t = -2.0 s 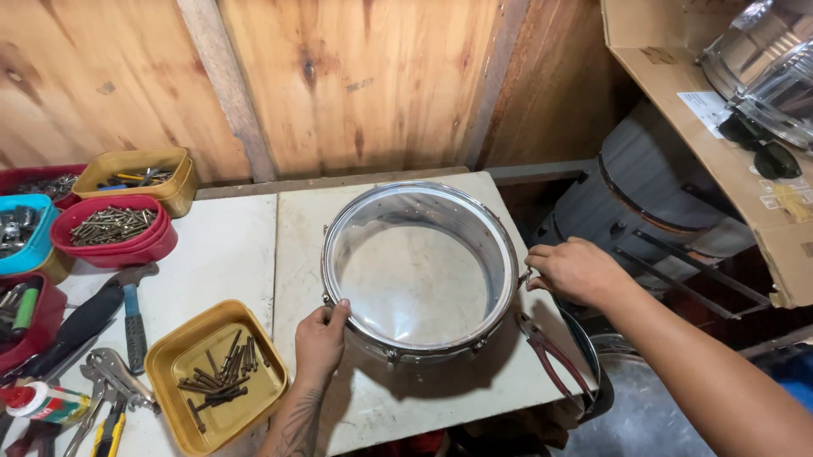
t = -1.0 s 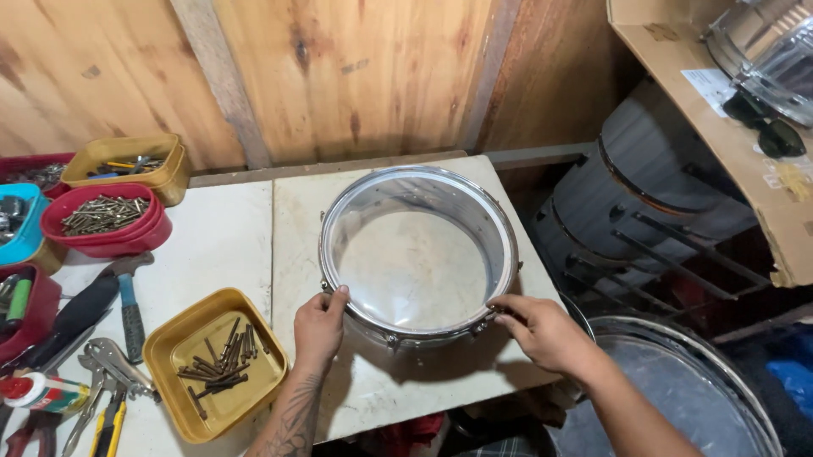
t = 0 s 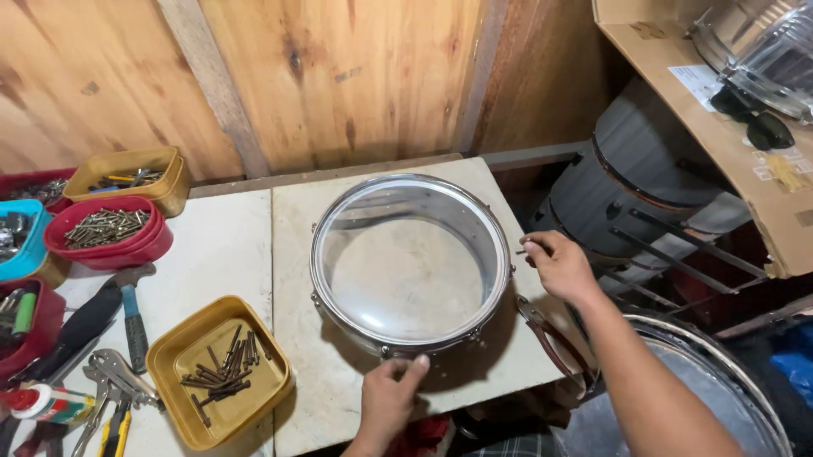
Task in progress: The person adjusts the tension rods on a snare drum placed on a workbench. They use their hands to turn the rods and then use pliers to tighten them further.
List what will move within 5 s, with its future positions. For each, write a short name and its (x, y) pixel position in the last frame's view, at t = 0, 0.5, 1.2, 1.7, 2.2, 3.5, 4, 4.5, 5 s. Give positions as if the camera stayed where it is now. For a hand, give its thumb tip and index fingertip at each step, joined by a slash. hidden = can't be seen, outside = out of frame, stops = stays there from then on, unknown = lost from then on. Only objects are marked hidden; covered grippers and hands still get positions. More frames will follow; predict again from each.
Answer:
small metal drum key: (523, 250) (513, 265) stops
left hand: (424, 358)/(420, 374) (381, 381)/(381, 387) (372, 366)/(371, 369) (371, 360)/(369, 362) (360, 343)/(358, 354) (359, 318)/(336, 349) stops
right hand: (528, 246)/(523, 243) (540, 269)/(510, 262) (518, 265)/(513, 240) (525, 273)/(502, 245) (524, 247)/(511, 237) (502, 261)/(530, 268) (529, 279)/(515, 254) (510, 247)/(531, 274) (525, 278)/(509, 250)

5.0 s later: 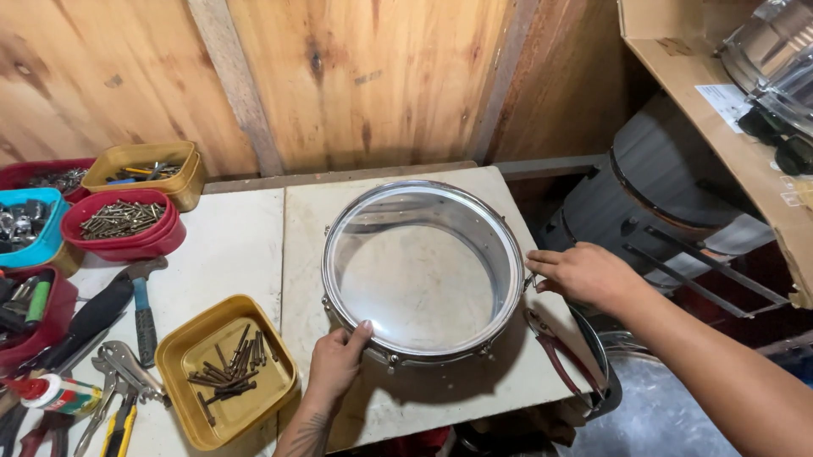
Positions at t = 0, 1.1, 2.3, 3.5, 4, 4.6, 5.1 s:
small metal drum key: (530, 281) (531, 279) (523, 356) (534, 281) stops
left hand: (369, 323)/(347, 354) (369, 323)/(344, 355) (370, 322)/(353, 354) (394, 386)/(393, 386) (363, 326)/(357, 356) (362, 310)/(347, 343) (360, 311)/(342, 344)
right hand: (539, 292)/(523, 262) (532, 292)/(536, 270) (529, 334)/(525, 346) (560, 287)/(533, 279) (550, 288)/(533, 273) (530, 258)/(535, 271) (534, 288)/(546, 275)

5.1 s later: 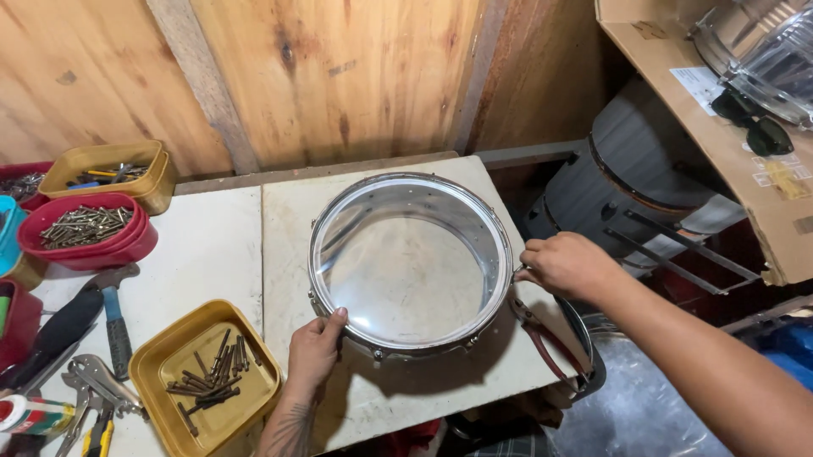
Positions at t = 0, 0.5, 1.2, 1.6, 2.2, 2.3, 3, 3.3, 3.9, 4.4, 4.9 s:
small metal drum key: (520, 272) (521, 269) (521, 271) (519, 271) (521, 270) (523, 269) (517, 273) (514, 272) (482, 328) (478, 338) (478, 337)
right hand: (517, 278)/(529, 264) (532, 275)/(522, 249) (529, 259)/(534, 260) (527, 284)/(515, 258) (533, 266)/(537, 256) (533, 279)/(525, 248) (512, 273)/(529, 272) (511, 258)/(531, 279) (487, 334)/(476, 324) (489, 344)/(471, 332) (488, 345)/(473, 330)

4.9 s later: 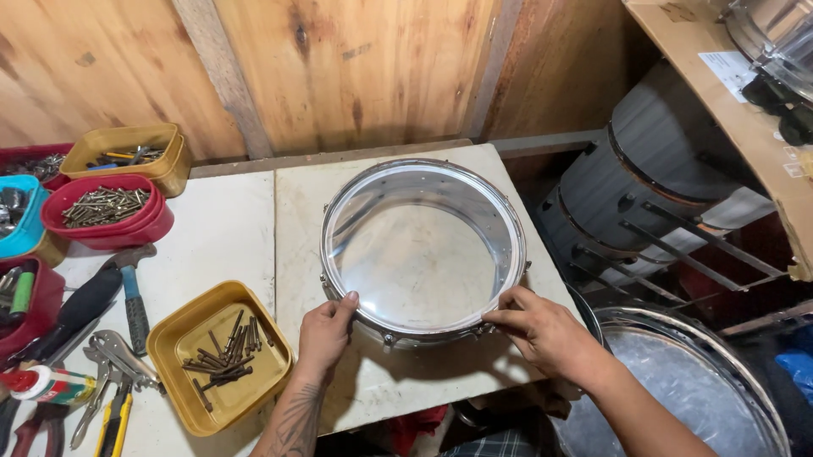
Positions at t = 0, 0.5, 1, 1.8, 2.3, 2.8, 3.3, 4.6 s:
small metal drum key: (490, 324) (483, 326) (498, 320) (492, 328) (499, 332) (530, 283) (538, 256) (534, 260)
left hand: (355, 293)/(350, 324) (354, 292)/(347, 323) (355, 292)/(349, 323) (354, 293)/(346, 325) (356, 315)/(350, 349) (410, 346)/(416, 372) (438, 397)/(428, 413) (373, 323)/(354, 361)
right hand: (500, 332)/(485, 317) (512, 337)/(476, 317) (506, 343)/(511, 326) (522, 354)/(493, 343) (505, 338)/(502, 308) (530, 292)/(533, 269) (526, 257)/(553, 261) (537, 272)/(539, 248)

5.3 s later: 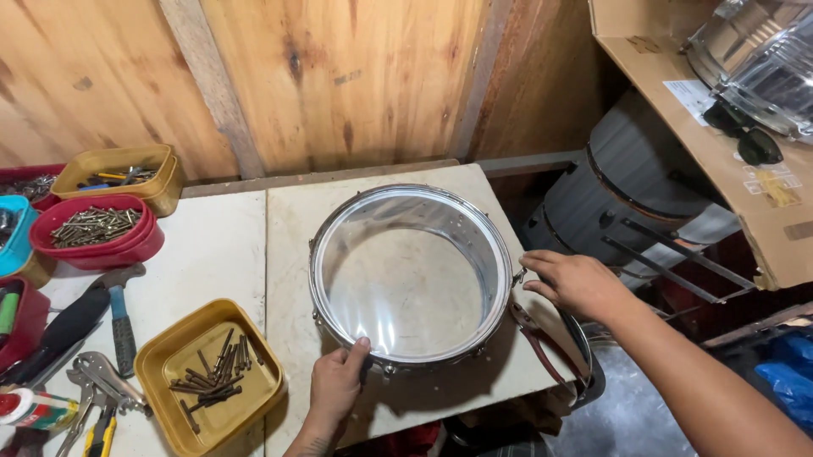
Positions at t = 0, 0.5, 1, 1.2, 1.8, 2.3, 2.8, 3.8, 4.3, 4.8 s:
small metal drum key: (521, 274) (523, 279) (519, 277) (516, 276) (520, 279) (516, 276) (495, 329) (483, 351) (484, 352) (520, 282)
left hand: (365, 340)/(346, 377) (366, 339)/(343, 376) (364, 341)/(341, 377) (365, 341)/(341, 377) (364, 340)/(343, 377) (364, 340)/(341, 378) (365, 340)/(347, 377) (303, 310)/(305, 316) (319, 299)/(320, 312) (394, 376)/(390, 401)
right hand: (526, 285)/(523, 258) (522, 255)/(532, 284) (519, 285)/(525, 268) (515, 264)/(534, 283) (523, 288)/(516, 262) (514, 261)/(529, 281) (497, 333)/(492, 323) (484, 359)/(473, 349) (482, 358)/(475, 348) (519, 267)/(525, 268)

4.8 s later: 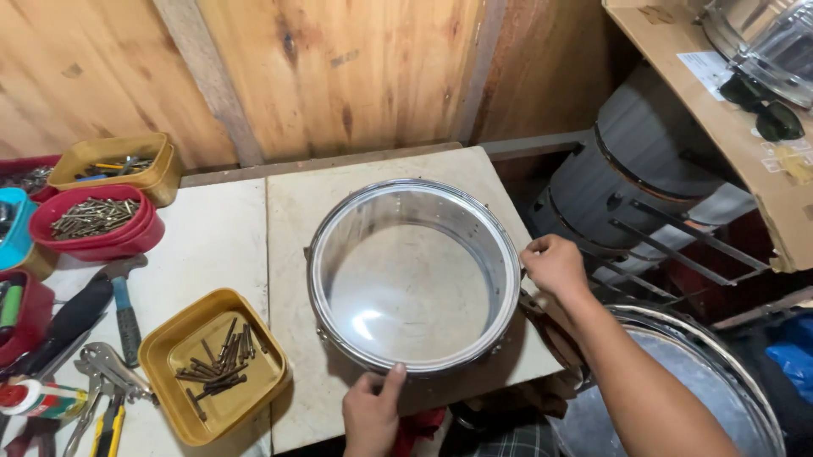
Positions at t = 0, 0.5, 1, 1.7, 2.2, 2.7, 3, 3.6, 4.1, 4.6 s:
chrome snare drum with clear head: (414, 277) (412, 277) (413, 276) (412, 278) (413, 277) (400, 266) (397, 257) (399, 257) (405, 265) (426, 270)
small metal drum key: (525, 267) (527, 264) (530, 262) (528, 264) (522, 265) (513, 269) (508, 269) (505, 270) (530, 258) (521, 323)
left hand: (398, 364)/(395, 388) (394, 363)/(376, 398) (397, 363)/(380, 397) (395, 363)/(375, 399) (397, 364)/(375, 398) (360, 340)/(354, 363) (346, 324)/(333, 355) (346, 323)/(341, 352) (370, 345)/(365, 376) (429, 357)/(422, 392)
right hand: (524, 251)/(530, 252) (534, 274)/(526, 254) (534, 249)/(533, 257) (529, 247)/(540, 267) (517, 253)/(542, 274) (519, 273)/(510, 255) (510, 282)/(511, 257) (503, 255)/(527, 281) (527, 252)/(530, 253) (527, 327)/(512, 318)

